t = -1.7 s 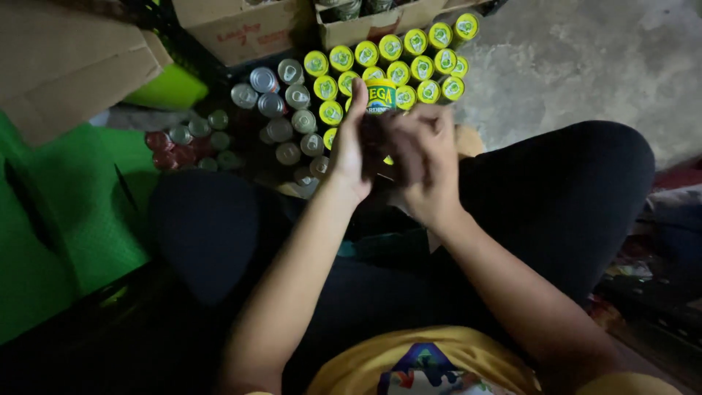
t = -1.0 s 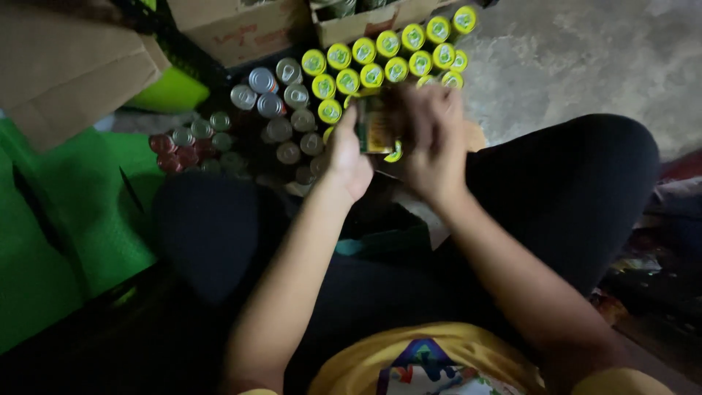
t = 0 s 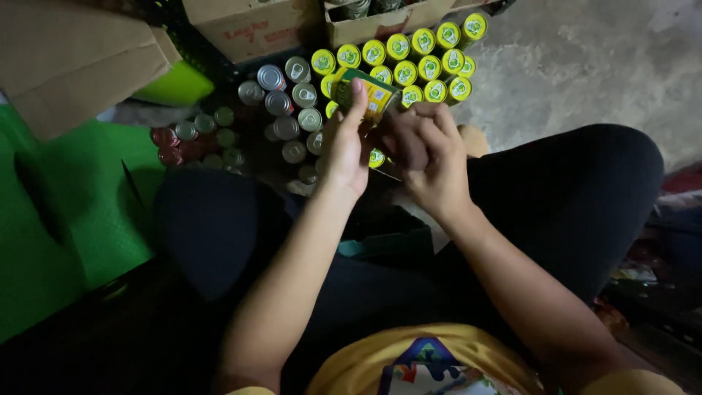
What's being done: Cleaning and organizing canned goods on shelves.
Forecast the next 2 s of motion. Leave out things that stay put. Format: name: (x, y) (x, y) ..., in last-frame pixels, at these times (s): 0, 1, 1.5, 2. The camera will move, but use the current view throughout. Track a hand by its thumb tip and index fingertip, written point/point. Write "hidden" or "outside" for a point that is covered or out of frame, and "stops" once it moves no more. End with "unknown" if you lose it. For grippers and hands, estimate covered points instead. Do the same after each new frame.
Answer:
brown cleaning cloth: (406, 143) (419, 133) (407, 145) (434, 120)
green and yellow Mega sardines can: (364, 97) (368, 92) (392, 111) (391, 99)
left hand: (355, 88)/(373, 91) (376, 111)/(364, 64) (388, 136)/(403, 86) (400, 125)/(393, 75)
right hand: (405, 141)/(407, 118) (397, 139)/(409, 112) (409, 146)/(410, 117) (418, 126)/(420, 98)

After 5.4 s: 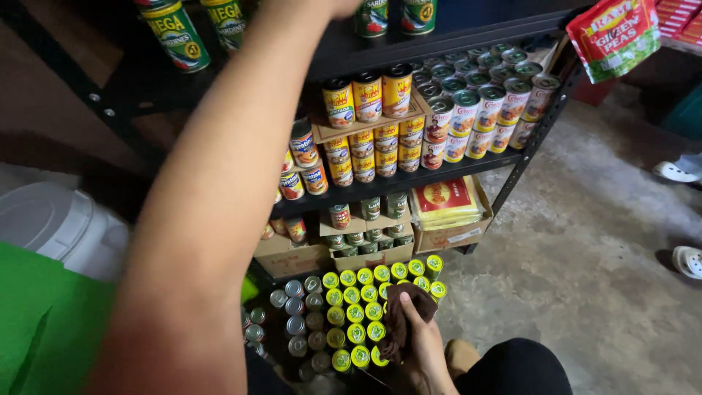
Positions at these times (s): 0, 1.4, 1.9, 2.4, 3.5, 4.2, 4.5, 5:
brown cleaning cloth: (404, 318) (404, 312) (412, 312) (428, 315) (402, 320) (425, 325) (570, 346) (583, 335)
right hand: (406, 295)/(398, 289) (406, 290)/(397, 285) (413, 291)/(408, 286) (434, 292)/(417, 294) (400, 303)/(398, 295) (426, 305)/(418, 301) (608, 355)/(584, 334) (601, 328)/(570, 312)

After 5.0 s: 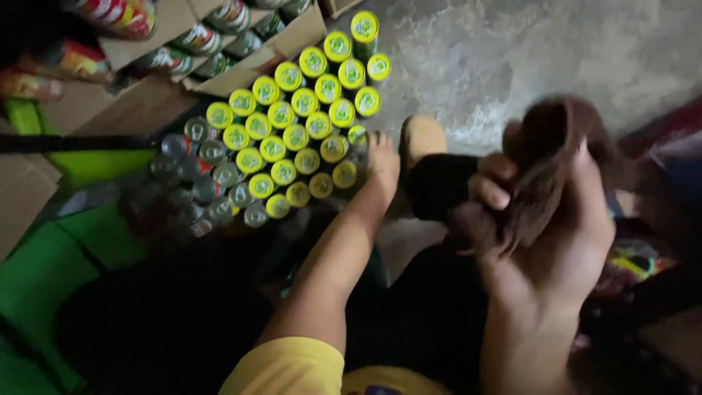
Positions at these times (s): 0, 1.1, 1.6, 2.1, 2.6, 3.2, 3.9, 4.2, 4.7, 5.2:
brown cleaning cloth: (543, 170) (380, 205) (172, 294) (158, 320) (149, 324) (166, 284) (177, 276) (168, 306) (170, 266) (179, 291)
green and yellow Mega sardines can: (358, 137) (350, 213) (231, 234) (187, 240) (211, 218) (213, 235) (223, 237) (213, 213) (205, 239) (198, 243)
left hand: (390, 161)/(389, 156) (333, 225)/(340, 192) (179, 244)/(211, 226) (111, 257)/(150, 253) (157, 238)/(202, 230) (136, 244)/(178, 223) (160, 241)/(206, 223) (156, 238)/(203, 225) (142, 253)/(172, 237) (128, 252)/(163, 242)
right hand: (580, 149)/(524, 130) (387, 168)/(359, 167) (177, 302)/(157, 277) (158, 314)/(120, 305) (154, 309)/(128, 310) (171, 282)/(134, 271) (190, 271)/(154, 262) (174, 289)/(145, 286) (185, 267)/(146, 259) (192, 287)/(157, 275)

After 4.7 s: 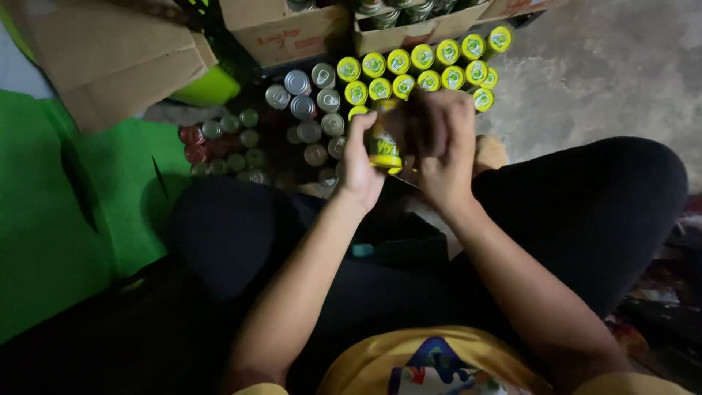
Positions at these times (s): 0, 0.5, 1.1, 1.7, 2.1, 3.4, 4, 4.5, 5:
brown cleaning cloth: (423, 126) (421, 150) (410, 152) (430, 134) (444, 143) (416, 127) (417, 131) stops
green and yellow Mega sardines can: (386, 137) (389, 135) (394, 117) (384, 115) (386, 104) (351, 98) (481, 107) hidden hidden
left hand: (369, 115)/(392, 114) (371, 106)/(400, 111) (364, 97)/(381, 98) (381, 104)/(366, 96) (399, 120)/(367, 61) (319, 96)/(372, 109) (435, 73)/(461, 109) unknown
right hand: (424, 136)/(419, 108) (425, 154)/(428, 124) (419, 143)/(418, 119) (419, 142)/(429, 113) (429, 144)/(443, 125) (404, 149)/(413, 120) (458, 153)/(483, 101) unknown

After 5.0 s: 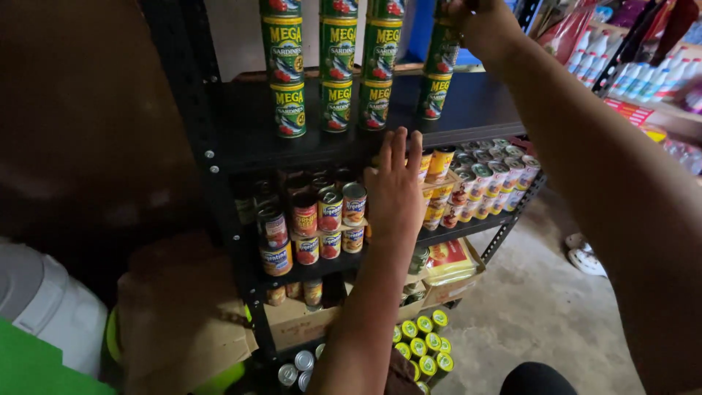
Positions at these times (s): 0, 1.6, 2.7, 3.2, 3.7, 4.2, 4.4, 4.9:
brown cleaning cloth: (399, 375) (399, 375) (396, 348) (386, 346) (377, 344) (409, 352) (404, 355) (418, 352)
green and yellow Mega sardines can: outside outside (452, 339) (382, 325) (343, 350) (384, 344) (385, 348) (391, 347)
right hand: (449, 6)/(447, 11) (496, 355)/(499, 353) (438, 352)/(449, 332) (396, 359)/(399, 322) (383, 343)/(388, 330) (416, 336)/(410, 322) (416, 334)/(412, 326) (445, 321)/(428, 322)

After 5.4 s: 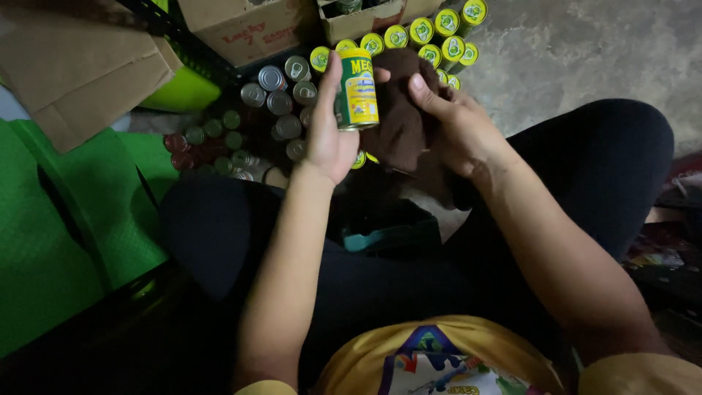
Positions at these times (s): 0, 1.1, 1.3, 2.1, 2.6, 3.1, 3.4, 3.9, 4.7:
brown cleaning cloth: (404, 112) (389, 102) (412, 60) (399, 85) (369, 123) (368, 103) (362, 129) (388, 130) (386, 132)
green and yellow Mega sardines can: (355, 90) (364, 115) (374, 105) (365, 113) (374, 93) (359, 121) (368, 104) (351, 94) (345, 93)
left hand: (327, 60)/(368, 62) (349, 78)/(380, 72) (348, 83)/(377, 74) (330, 82)/(372, 82) (342, 84)/(373, 95) (339, 85)/(374, 86) (337, 99)/(369, 100) (344, 81)/(364, 87) (340, 88)/(353, 82)
right hand: (420, 78)/(402, 77) (399, 100)/(420, 59) (401, 75)/(420, 53) (389, 94)/(408, 66) (378, 134)/(386, 99) (380, 137)/(376, 99) (369, 146)/(376, 108) (384, 140)/(392, 107) (376, 145)/(375, 105)

